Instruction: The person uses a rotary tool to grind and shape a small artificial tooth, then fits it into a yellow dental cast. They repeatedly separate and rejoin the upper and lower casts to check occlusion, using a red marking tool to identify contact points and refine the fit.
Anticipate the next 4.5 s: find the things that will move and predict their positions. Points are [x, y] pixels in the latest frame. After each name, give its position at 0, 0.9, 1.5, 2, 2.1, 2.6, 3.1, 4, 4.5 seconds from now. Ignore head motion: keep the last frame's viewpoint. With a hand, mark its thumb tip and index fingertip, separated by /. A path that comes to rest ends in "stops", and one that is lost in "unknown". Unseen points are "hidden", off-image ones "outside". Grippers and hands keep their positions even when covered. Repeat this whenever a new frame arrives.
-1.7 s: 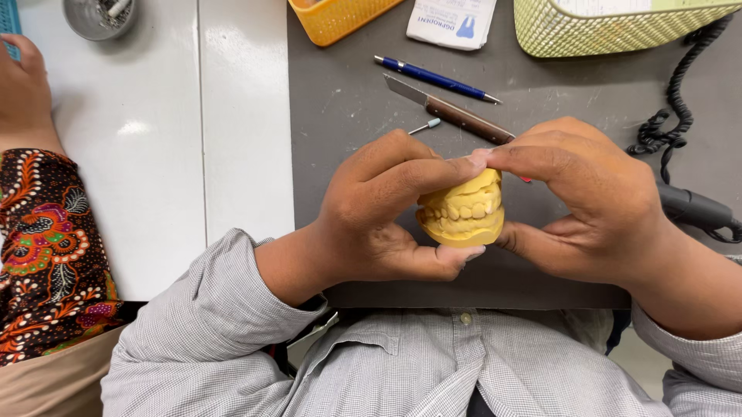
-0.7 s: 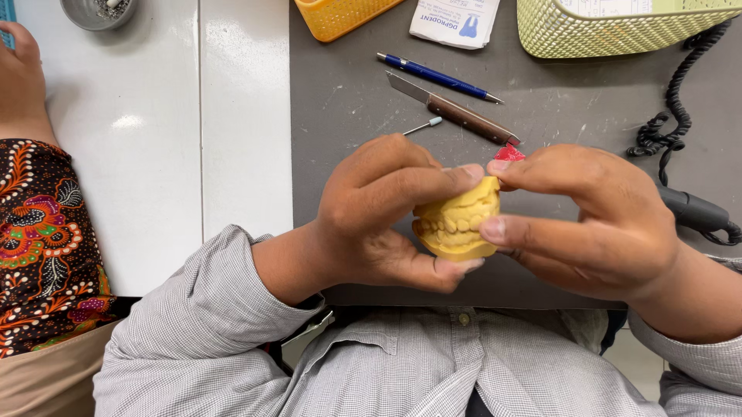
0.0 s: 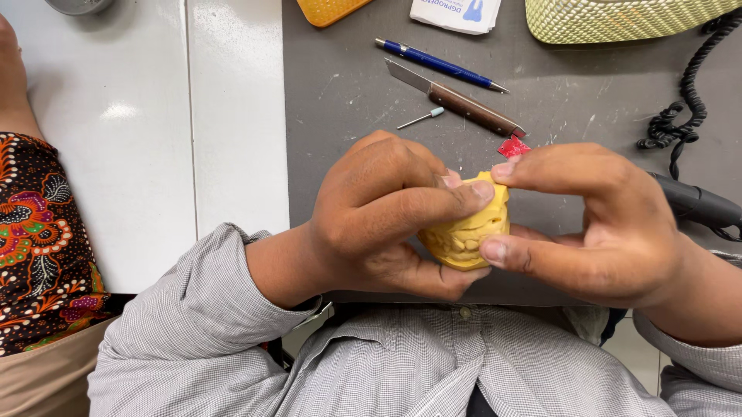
yellow upper dental cast: [473, 211] [455, 209] [468, 217] [504, 205] [505, 205] [505, 203] [481, 158] [486, 172] [476, 173]
yellow lower dental cast: [459, 251] [452, 245] [464, 250] [503, 245] [504, 245] [505, 244] [495, 196] [532, 189] [537, 175]
small artificial tooth: hidden hidden hidden [523, 234] [523, 234] [523, 232] [501, 176] [527, 165] [519, 156]
left hand: [483, 251]/[482, 194] [471, 250]/[476, 179] [479, 258]/[481, 187] [472, 254]/[472, 173] [473, 253]/[473, 175] [476, 255]/[476, 171] [469, 235]/[469, 137] [459, 226]/[463, 156] [466, 231]/[472, 112]
right hand: [494, 248]/[501, 237] [571, 211]/[527, 161] [528, 244]/[492, 174] [528, 262]/[581, 175] [530, 264]/[575, 184] [533, 263]/[578, 189] [521, 222]/[584, 131] [501, 204]/[549, 146] [517, 213]/[556, 135]

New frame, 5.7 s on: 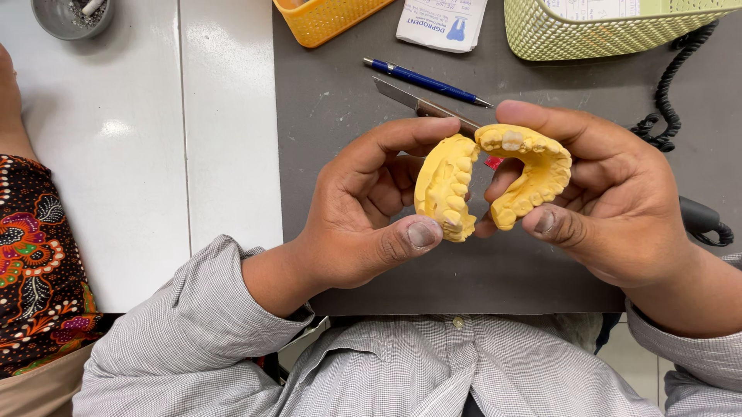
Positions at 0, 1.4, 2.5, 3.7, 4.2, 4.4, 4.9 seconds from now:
yellow upper dental cast: [445, 185] [450, 169] [460, 185] [460, 205] [454, 225] [458, 236] [449, 184]
yellow lower dental cast: [533, 171] [525, 186] [504, 190] [485, 238] [461, 263] [464, 274] [455, 221]
small artificial tooth: [511, 140] [510, 158] [492, 163] hidden hidden hidden hidden
left hand: [432, 232]/[443, 134] [439, 216]/[451, 123] [450, 237]/[457, 137] [466, 271]/[478, 154] [480, 297]/[474, 192] [483, 297]/[485, 198] [472, 254]/[463, 164]
right hand: [527, 217]/[506, 113] [503, 238]/[552, 155] [493, 252]/[532, 176] [483, 222]/[510, 190] [487, 255]/[493, 221] [489, 251]/[511, 239] [473, 204]/[504, 201]

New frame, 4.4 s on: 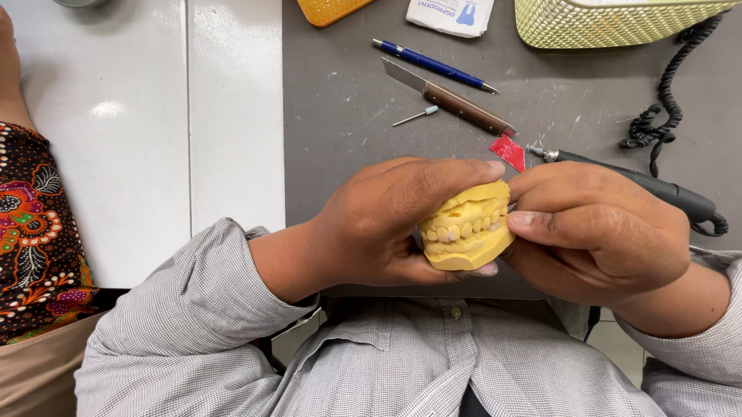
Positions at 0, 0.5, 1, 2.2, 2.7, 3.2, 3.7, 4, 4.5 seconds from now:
yellow upper dental cast: [466, 212] [458, 162] [450, 140] [453, 173] [469, 178] stops
yellow lower dental cast: [471, 249] [462, 199] [452, 169] [464, 192] [466, 192] [456, 198] stops
red and blue articulating paper: [508, 152] [508, 152] [508, 152] [516, 146] [506, 180] [485, 200] [480, 195] stops
left hand: [488, 273]/[496, 170] [477, 233]/[473, 141] [443, 175]/[468, 111] [452, 208]/[483, 171] [453, 199]/[487, 155] [461, 188]/[481, 151] stops
right hand: [494, 229]/[519, 214] [480, 184]/[512, 179] [568, 132]/[577, 113] [531, 171]/[552, 164] [530, 203]/[546, 200] [511, 228]/[527, 219] [501, 228]/[518, 215] [494, 226]/[512, 211] [491, 223]/[510, 208]

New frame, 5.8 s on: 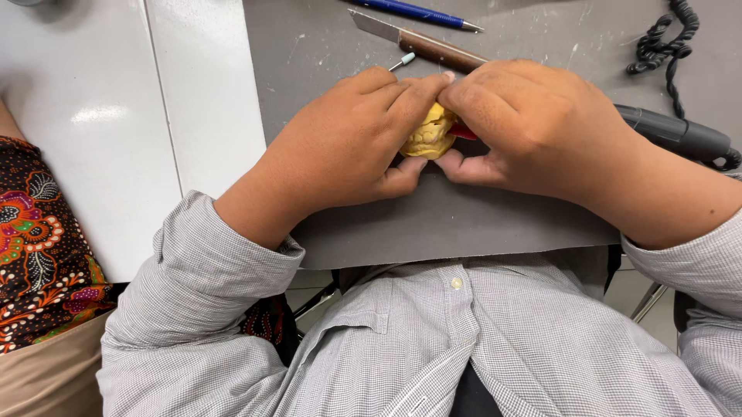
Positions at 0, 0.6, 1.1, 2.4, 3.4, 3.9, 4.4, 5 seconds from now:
yellow upper dental cast: [431, 123] [441, 136] [444, 122] [445, 108] [448, 115] [444, 111] [442, 101] [441, 103]
yellow lower dental cast: [429, 147] [444, 178] [456, 160] [483, 142] [490, 153] [487, 145] [487, 132] [491, 134]
red and blue articulating paper: [461, 132] [488, 158] [488, 132] [497, 86] [507, 98] [499, 88] [496, 74] [496, 83]
left hand: [415, 159]/[443, 77] [458, 210]/[439, 84] [449, 196]/[439, 57] [413, 137]/[448, 73] [418, 147]/[455, 76] [422, 144]/[451, 66] [413, 143]/[443, 55] [420, 144]/[441, 56]
right hand: [450, 152]/[451, 99] [463, 192]/[462, 100] [460, 161]/[459, 77] [467, 181]/[498, 129] [479, 183]/[510, 143] [471, 172]/[505, 124] [474, 168]/[506, 117] [478, 164]/[509, 113]

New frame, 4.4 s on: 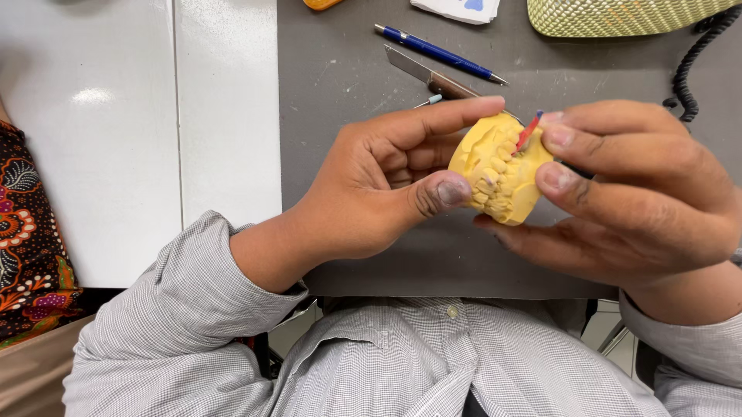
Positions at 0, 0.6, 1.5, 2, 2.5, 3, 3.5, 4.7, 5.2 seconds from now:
yellow upper dental cast: [482, 153] [484, 157] [492, 161] [438, 130] [414, 143] [420, 133] stops
yellow lower dental cast: [519, 188] [524, 192] [532, 199] [563, 97] [575, 108] [509, 151] [479, 169] [488, 177] [483, 175]
red and blue articulating paper: [527, 132] [528, 142] [536, 154] [441, 97] stops
small artificial tooth: hidden hidden hidden hidden [527, 131] [463, 134] [441, 145] [460, 158] [453, 158]
left hand: [456, 193]/[485, 109] [467, 196]/[486, 111] [465, 203]/[496, 123] [428, 109]/[454, 76] [402, 98]/[400, 97] [462, 165]/[438, 128] [444, 154]/[433, 136] [449, 173]/[452, 152] [450, 170]/[444, 148]
right hand: [498, 218]/[547, 179] [502, 215]/[552, 177] [503, 220]/[553, 196] [614, 118]/[556, 84] [652, 97]/[542, 72] [526, 176]/[509, 116] [498, 182]/[495, 137] [494, 184]/[497, 155] [487, 179]/[488, 150]

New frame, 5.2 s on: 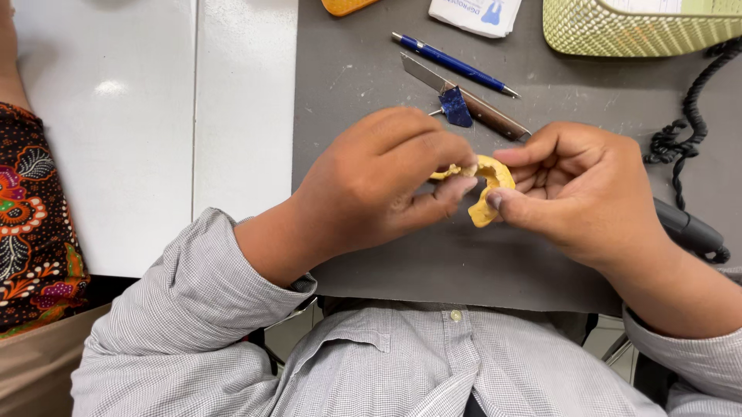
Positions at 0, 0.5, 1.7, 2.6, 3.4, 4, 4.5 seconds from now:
yellow lower dental cast: [494, 186] [503, 152] stops
small artificial tooth: [470, 169] [494, 179] [536, 157] [541, 210] [550, 223] stops
black rotary handpiece: [684, 227] [684, 227] [626, 199] [630, 192] [609, 204] stops
left hand: [466, 180]/[462, 159] [485, 197]/[486, 174] [530, 175]/[522, 164] [534, 226]/[523, 198] [536, 240]/[534, 214] stops
right hand: [499, 191]/[501, 162] [511, 205]/[512, 169] [603, 220]/[632, 175] [540, 233]/[614, 193] [534, 243]/[591, 201] stops

